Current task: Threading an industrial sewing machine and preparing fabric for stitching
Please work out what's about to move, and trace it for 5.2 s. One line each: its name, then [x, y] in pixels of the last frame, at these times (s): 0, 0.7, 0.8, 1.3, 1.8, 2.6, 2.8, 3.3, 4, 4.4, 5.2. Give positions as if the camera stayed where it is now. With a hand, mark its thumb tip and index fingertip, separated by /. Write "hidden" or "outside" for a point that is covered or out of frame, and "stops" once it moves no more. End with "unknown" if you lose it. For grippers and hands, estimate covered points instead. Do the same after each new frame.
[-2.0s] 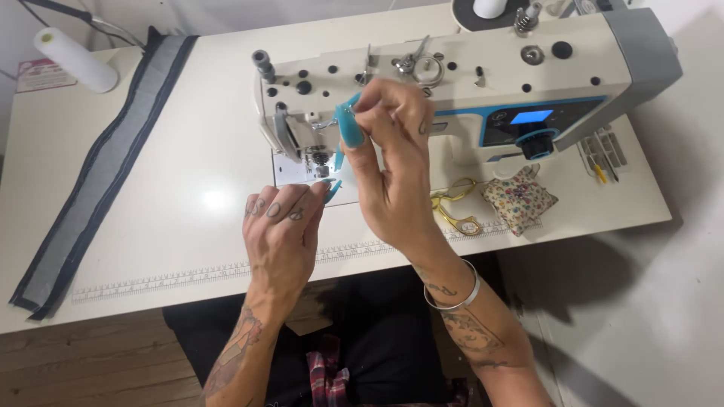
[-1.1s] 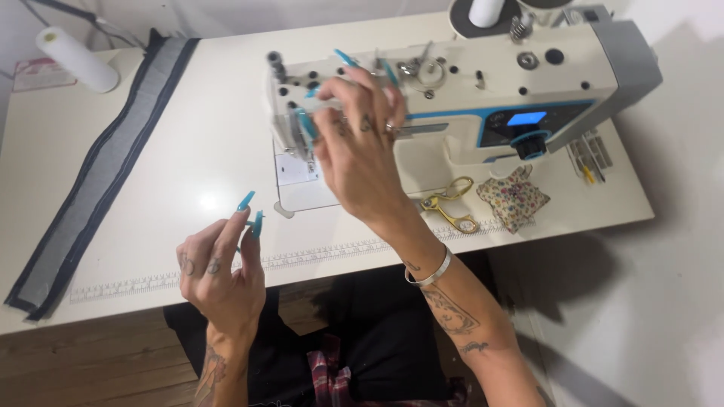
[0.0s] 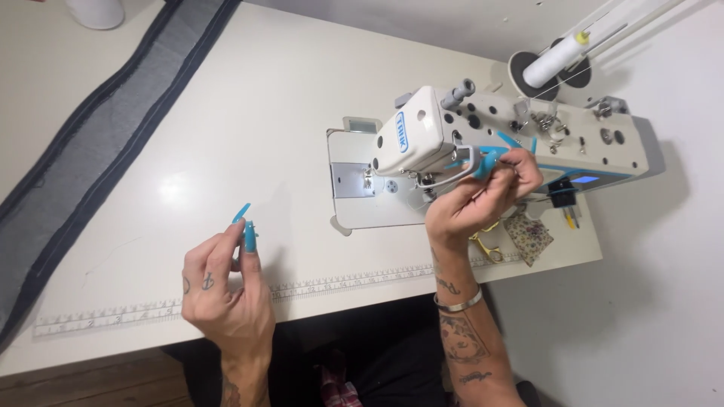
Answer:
left hand: [246, 234]/[240, 222] [245, 234]/[239, 223] [244, 235]/[238, 223] [245, 236]/[239, 224] [245, 235]/[239, 224] [245, 236]/[239, 225] [246, 236]/[240, 224] [246, 236]/[240, 224] [245, 236]/[242, 223] [245, 235]/[241, 222] [294, 231]/[288, 211]
right hand: [494, 180]/[475, 175] [485, 182]/[472, 180] [483, 190]/[475, 184] [483, 187]/[472, 182] [484, 173]/[471, 176] [482, 186]/[474, 179] [484, 179]/[473, 175] [486, 176]/[473, 177] [481, 170]/[462, 166] stops

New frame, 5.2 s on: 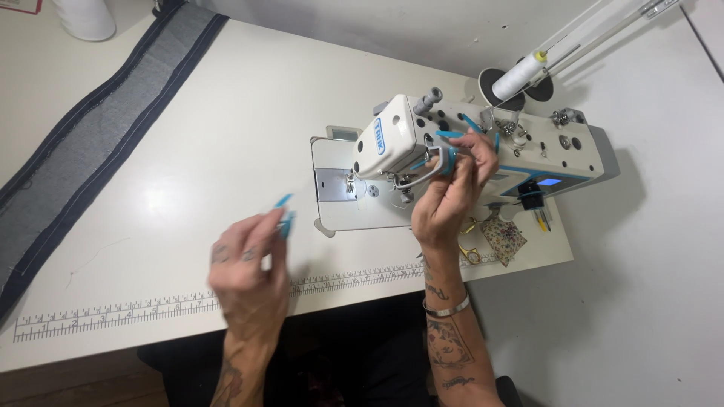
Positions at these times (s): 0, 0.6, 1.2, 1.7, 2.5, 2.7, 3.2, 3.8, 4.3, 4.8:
white sewing thread: [445, 155] [447, 160] [445, 160] [449, 163] [443, 158] [440, 156] [446, 167] stops
left hand: [283, 227]/[277, 208] [404, 167]/[410, 141] [430, 170]/[430, 161] [430, 166]/[428, 163] [432, 160]/[388, 105] [429, 153]/[393, 103] [429, 161]/[406, 109] [412, 173]/[393, 113] [425, 165]/[391, 109] [426, 161]/[399, 111]
right hand: [450, 166]/[433, 165] [444, 163]/[431, 166] [433, 157]/[438, 155] [446, 165]/[440, 158] [434, 157]/[433, 157] [433, 159]/[433, 156] [453, 182]/[434, 164] [467, 209]/[427, 176] [434, 226]/[432, 172] [429, 224]/[430, 168]

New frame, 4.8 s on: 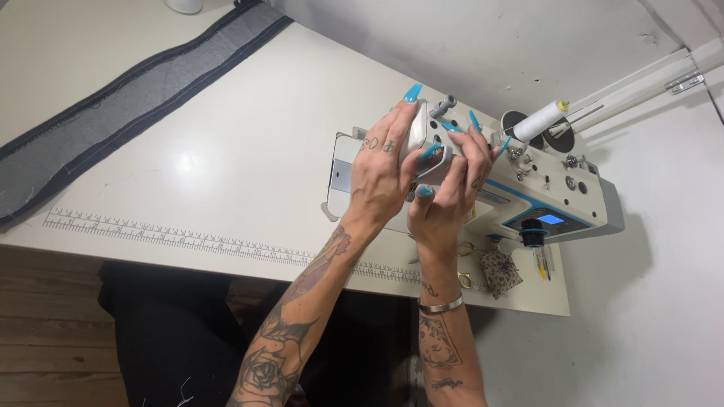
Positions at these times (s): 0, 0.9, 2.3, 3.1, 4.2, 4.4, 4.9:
left hand: [429, 150]/[415, 102] [416, 170]/[397, 113] [383, 147]/[391, 109] [411, 151]/[421, 132] [416, 160]/[425, 147] [416, 167]/[420, 147] [419, 166]/[410, 139]
right hand: [418, 194]/[433, 159] [427, 195]/[435, 161] [442, 198]/[432, 163] [459, 189]/[434, 163] stops

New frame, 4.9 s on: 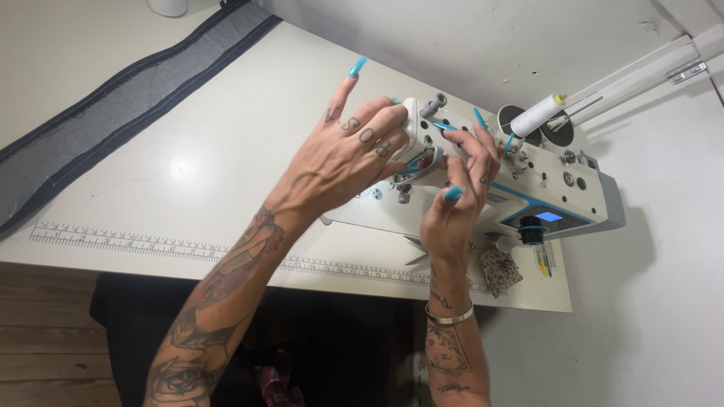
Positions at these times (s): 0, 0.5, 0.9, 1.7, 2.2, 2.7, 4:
white sewing thread: [434, 158] hidden hidden [439, 156] [439, 155] [439, 154] [498, 186]
left hand: [410, 167]/[401, 139] [428, 160]/[421, 134] [410, 153]/[416, 150] [400, 173]/[399, 143] [418, 146]/[374, 90] [415, 154]/[397, 100] [301, 206]/[299, 175]
right hand: [451, 194]/[426, 166] [450, 189]/[433, 171] [444, 193]/[432, 167] [453, 190]/[426, 161] [459, 185]/[425, 165] [451, 189]/[429, 160] [499, 202]/[543, 210]

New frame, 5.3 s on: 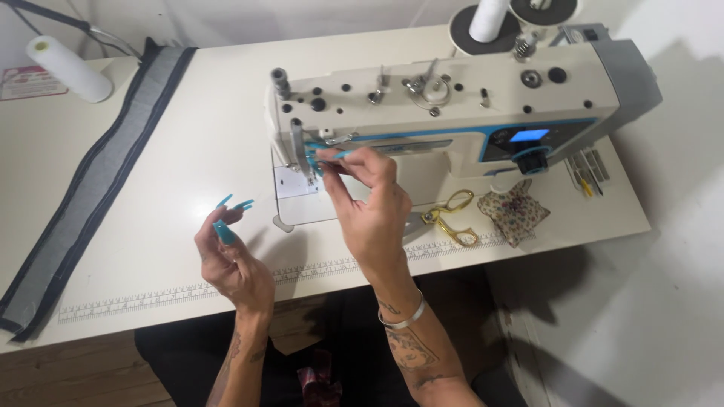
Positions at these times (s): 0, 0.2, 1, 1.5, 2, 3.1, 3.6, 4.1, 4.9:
white sewing thread: [316, 153] [310, 151] [287, 152] [278, 150] [277, 153] [280, 148] [270, 153] [271, 154] [275, 148]
left hand: [219, 237]/[223, 203] [207, 234]/[213, 204] [191, 242]/[203, 211] [189, 244]/[201, 213] [228, 195]/[229, 185] [276, 150]/[276, 152] [238, 155]/[248, 157] [259, 172]/[229, 154] [231, 162]/[205, 118]
right hand: [322, 166]/[342, 158] [321, 160]/[339, 155] [299, 166]/[314, 157] [296, 159]/[304, 154] [294, 159]/[303, 161] [290, 155]/[304, 162] [291, 163]/[303, 160] [293, 166]/[308, 155] [294, 167]/[310, 153]

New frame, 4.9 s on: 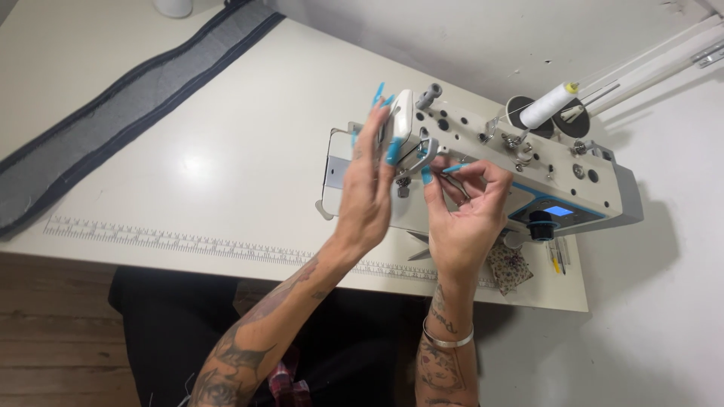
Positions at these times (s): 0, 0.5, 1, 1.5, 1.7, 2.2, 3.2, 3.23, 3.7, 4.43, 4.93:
white sewing thread: [423, 153] [425, 152] [418, 143] [418, 143] [413, 146] [417, 145] [424, 171] [425, 172] [418, 168] [490, 211] [485, 231]
left hand: [392, 151]/[382, 105] [406, 158]/[394, 147] [410, 151]/[418, 136] [411, 146]/[415, 139] [402, 147]/[404, 138] [407, 157]/[407, 163] [227, 225]/[242, 255] [229, 226]/[243, 255] [244, 227]/[255, 258] [447, 236]/[426, 223] [473, 232]/[451, 235]
right hand: [429, 174]/[460, 170] [494, 235]/[521, 240] [433, 242]/[452, 241] [420, 232]/[438, 229] [423, 237]/[439, 238] [422, 240]/[438, 240] [444, 176]/[489, 189] [444, 176]/[488, 188] [437, 181]/[476, 185] [492, 233]/[524, 260] [488, 261]/[515, 232]

